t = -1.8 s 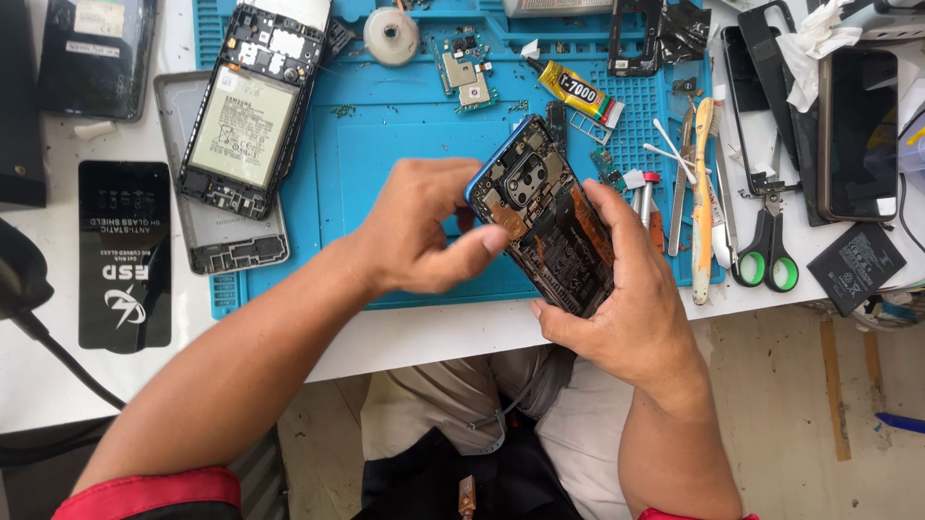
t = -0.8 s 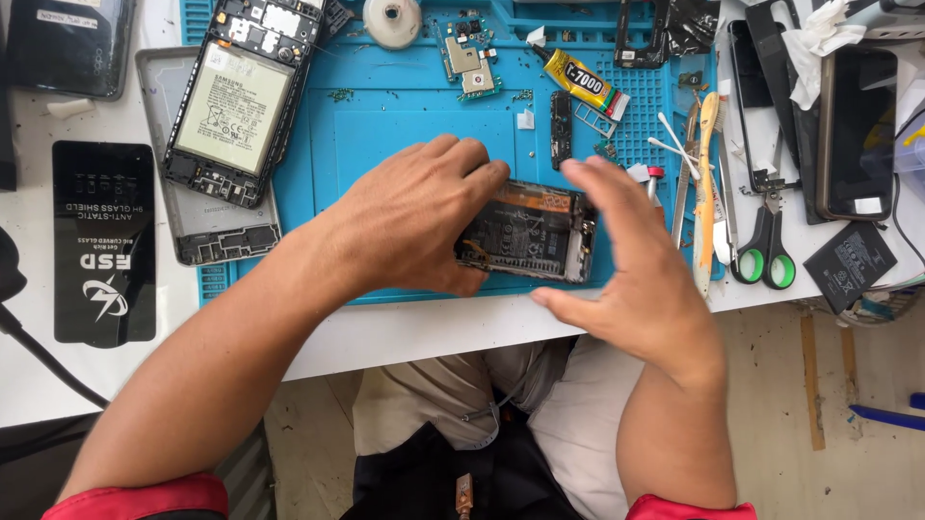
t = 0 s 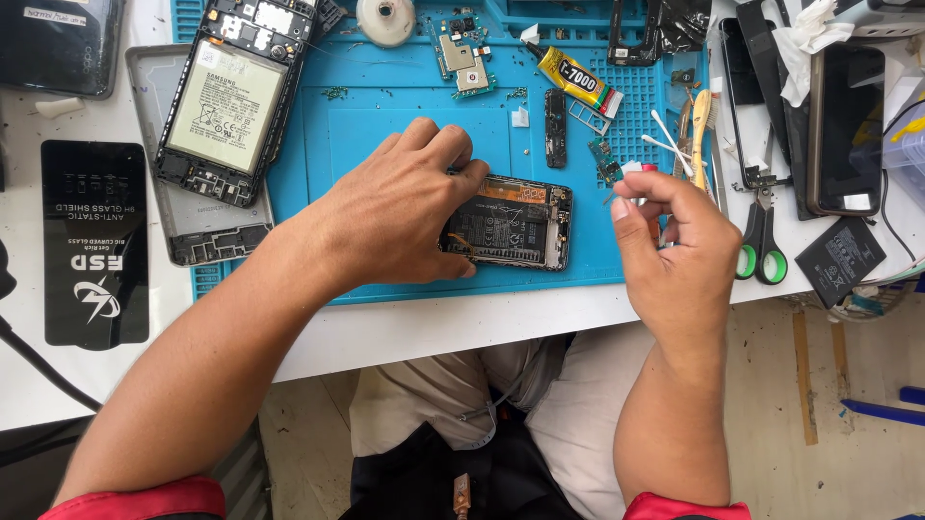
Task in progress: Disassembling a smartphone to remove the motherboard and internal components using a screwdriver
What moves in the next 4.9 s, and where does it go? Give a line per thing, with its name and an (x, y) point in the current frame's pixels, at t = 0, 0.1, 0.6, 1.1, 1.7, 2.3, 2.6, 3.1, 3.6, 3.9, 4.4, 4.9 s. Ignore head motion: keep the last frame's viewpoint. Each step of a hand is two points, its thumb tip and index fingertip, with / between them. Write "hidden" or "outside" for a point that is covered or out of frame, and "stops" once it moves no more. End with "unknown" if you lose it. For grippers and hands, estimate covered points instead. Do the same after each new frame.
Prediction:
small black speaker module: (555, 127) (555, 127) (555, 119) (569, 122) (686, 192) (651, 231) (617, 220) (581, 226) (578, 229) stops
left hand: (469, 279)/(480, 173) (470, 281)/(479, 174) (465, 282)/(480, 169) (465, 284)/(484, 171) (534, 298)/(557, 211) (547, 303)/(561, 213) (541, 301)/(555, 214) (534, 299)/(549, 215) (521, 287)/(551, 215) (520, 284)/(554, 215) (520, 284)/(552, 216) (525, 278)/(553, 216)
right hand: (620, 202)/(626, 179) (609, 195)/(610, 175) (547, 140)/(571, 153) (569, 145)/(588, 162) (699, 200)/(719, 188) (647, 235)/(673, 202) (614, 220)/(631, 188) (587, 226)/(590, 190) (583, 226)/(587, 195) (581, 225)/(582, 200) (580, 224)/(583, 201) (576, 225)/(576, 194)

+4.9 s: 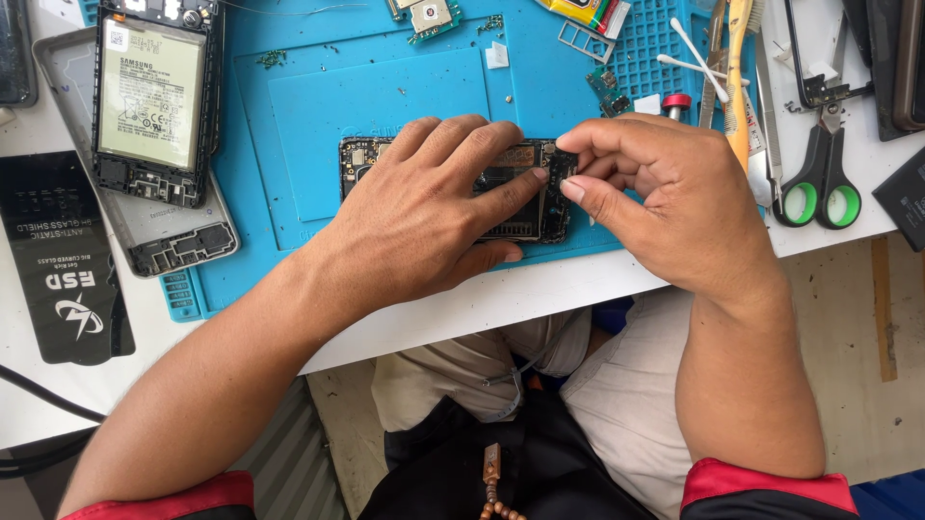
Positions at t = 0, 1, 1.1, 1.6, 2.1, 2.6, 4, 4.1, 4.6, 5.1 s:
silver screwdriver with red cap: (675, 111) (675, 111) (675, 111) (675, 111) (675, 111) (675, 111) (675, 111) (675, 111) (675, 111) (677, 167)
left hand: (514, 252)/(537, 175) (519, 251)/(526, 169) (519, 251)/(526, 169) (513, 249)/(537, 168) (513, 249)/(548, 166) (516, 238)/(548, 167) (509, 248)/(546, 170) (510, 248)/(547, 169) (518, 244)/(558, 179) (519, 236)/(547, 160)
right hand: (566, 184)/(561, 146) (555, 209)/(546, 144) (555, 208)/(545, 142) (555, 210)/(551, 143) (561, 209)/(559, 145) (557, 204)/(557, 148) (606, 200)/(591, 150) (608, 200)/(592, 152) (764, 124)/(749, 101) (645, 185)/(678, 155)

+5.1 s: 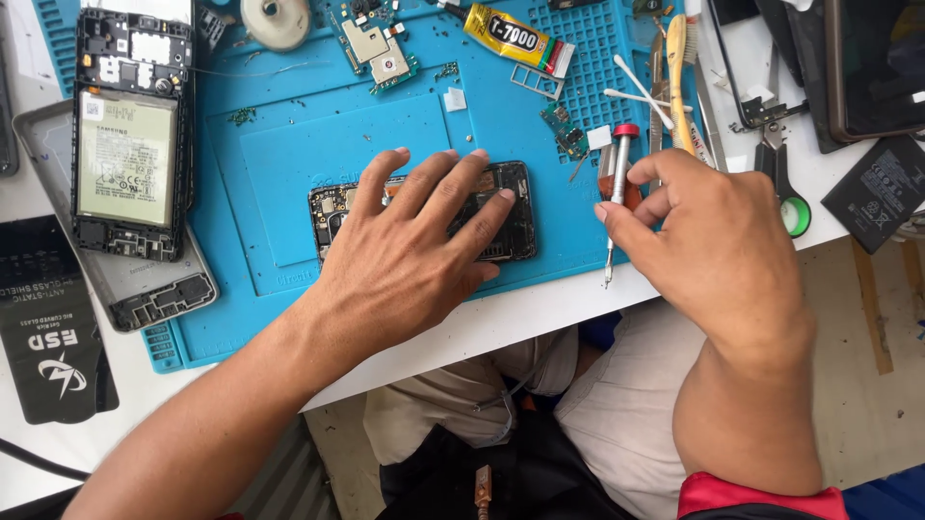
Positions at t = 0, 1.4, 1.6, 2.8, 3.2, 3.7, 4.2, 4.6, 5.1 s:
silver screwdriver with red cap: (617, 202) (586, 127) (512, 136) (249, 107) (260, 100) (264, 97) (282, 87) (281, 86) (446, 77)
cluster of tiny green screws: (243, 116) (243, 116) (243, 116) (243, 116) (243, 116) (242, 119) (249, 109) (246, 110) (394, 57)
left hand: (489, 267)/(506, 196) (487, 282)/(465, 201) (488, 284)/(462, 207) (493, 290)/(463, 209) (490, 289)/(463, 208) (489, 290)/(464, 207) (490, 289)/(461, 211) (488, 287)/(459, 216) (416, 203)/(394, 158)
right hand: (604, 211)/(632, 182) (609, 114)/(673, 72) (575, 114)/(609, 98) (295, 84)/(289, 81) (295, 71)/(295, 68) (297, 60)/(306, 63) (314, 29)/(335, 59) (320, 17)/(347, 58) (545, 21)/(526, 50)

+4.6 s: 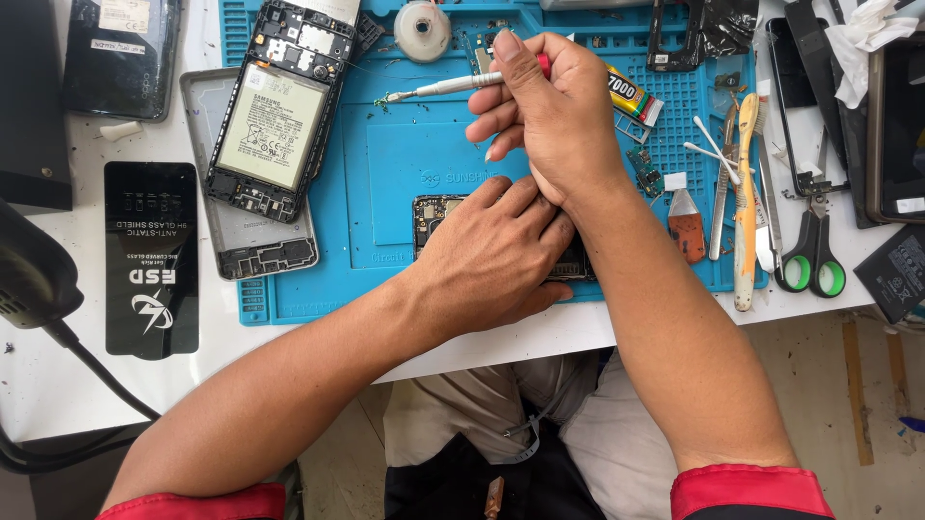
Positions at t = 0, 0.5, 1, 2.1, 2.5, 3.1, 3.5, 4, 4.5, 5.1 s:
silver screwdriver with red cap: (467, 82) (627, 93) (620, 158) (635, 163) (636, 167) (642, 168) (643, 170) (640, 165) (647, 167) (667, 158)
cluster of tiny green screws: (383, 101) (533, 80) (532, 139) (542, 144) (548, 158) (549, 163) (555, 167) (545, 162) (547, 170) (571, 170)
left hand: (565, 292)/(556, 222) (560, 195)/(540, 157) (524, 144)/(540, 94) (532, 146)/(547, 125) (546, 162)/(556, 143) (558, 182)/(556, 153) (553, 170)/(556, 163) (544, 157)/(550, 160) (517, 132)/(522, 161) (549, 165)/(556, 159)
right hand: (504, 36)/(500, 73) (697, 69)/(662, 91) (676, 151)/(656, 161) (693, 151)/(666, 165) (693, 149)/(665, 166) (705, 145)/(677, 158) (704, 146)/(679, 157) (668, 161)/(678, 153) (679, 160)/(705, 138) (703, 149)/(738, 102)

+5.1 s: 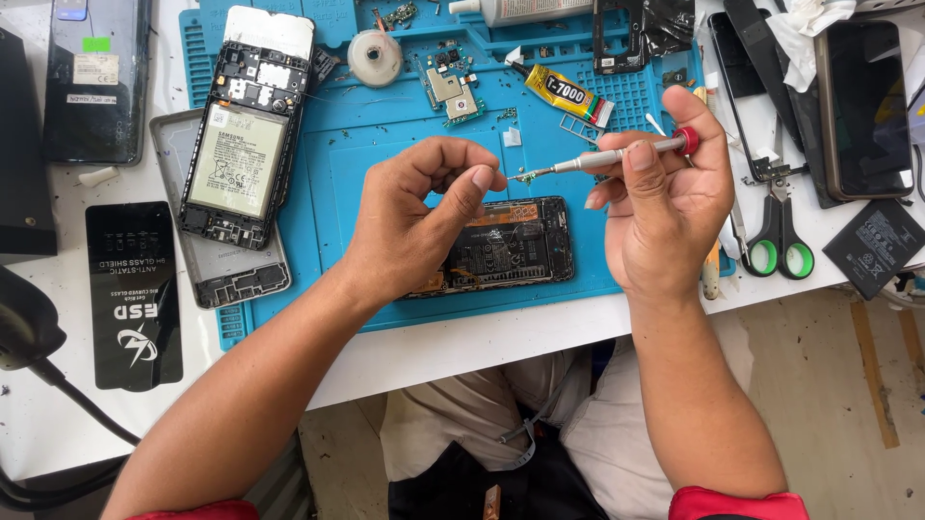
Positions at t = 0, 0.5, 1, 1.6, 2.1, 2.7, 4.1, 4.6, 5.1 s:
silver screwdriver with red cap: (610, 157) (608, 160) (612, 165) (619, 171) (630, 171) (654, 174) (609, 177) (606, 171) (605, 166)
cluster of tiny green screws: (525, 176) (520, 180) (518, 184) (517, 193) (529, 194) (577, 198) (559, 200) stops
left hand: (487, 175)/(497, 169) (492, 182)/(506, 178) (498, 186)/(506, 189) (500, 196)/(508, 195) (497, 207)/(514, 188) (531, 303)/(550, 235) (537, 312)/(551, 232) (539, 337)/(552, 231) (541, 334)/(553, 232)
right hand: (638, 146)/(671, 98) (633, 149)/(669, 98) (635, 154)/(686, 108) (601, 175)/(717, 120) (613, 171)/(729, 115) (632, 179)/(737, 113) (592, 191)/(647, 123) (575, 180)/(628, 128) (581, 172)/(623, 121)

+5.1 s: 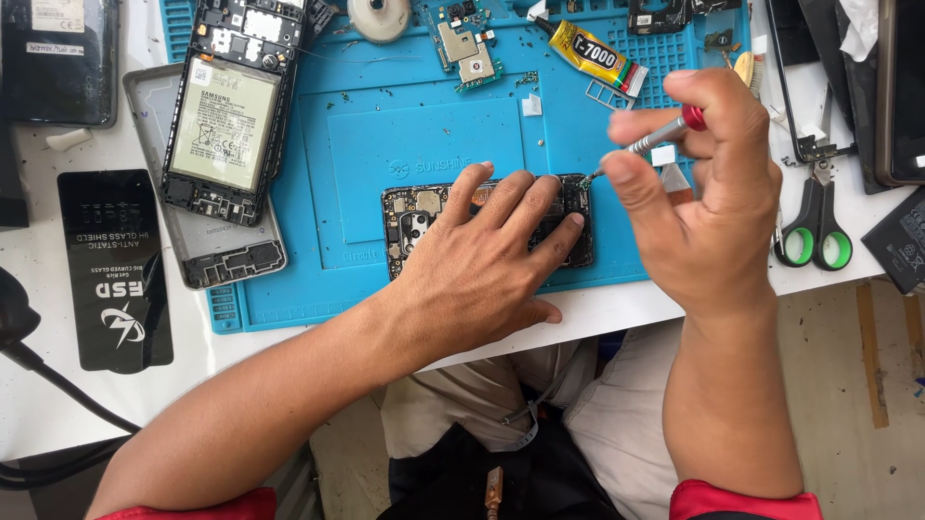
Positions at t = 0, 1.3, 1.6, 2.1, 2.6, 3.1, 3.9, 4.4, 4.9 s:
silver screwdriver with red cap: (646, 144) (646, 143) (656, 140) (654, 146) (648, 150) (640, 158) (651, 156) (653, 154) (692, 168)
left hand: (554, 325)/(575, 216) (553, 318)/(575, 215) (553, 319)/(577, 215) (552, 316)/(574, 218) (560, 309)/(574, 219) (558, 306)/(573, 217) (559, 304)/(573, 218) (559, 298)/(571, 216) (549, 208)/(554, 195)
right hand: (616, 151)/(672, 91) (638, 137)/(685, 82) (647, 138)/(701, 76) (629, 141)/(694, 89) (628, 142)/(687, 98) (619, 154)/(671, 111) (618, 162)/(684, 107) (616, 165)/(692, 102) (657, 186)/(761, 117)

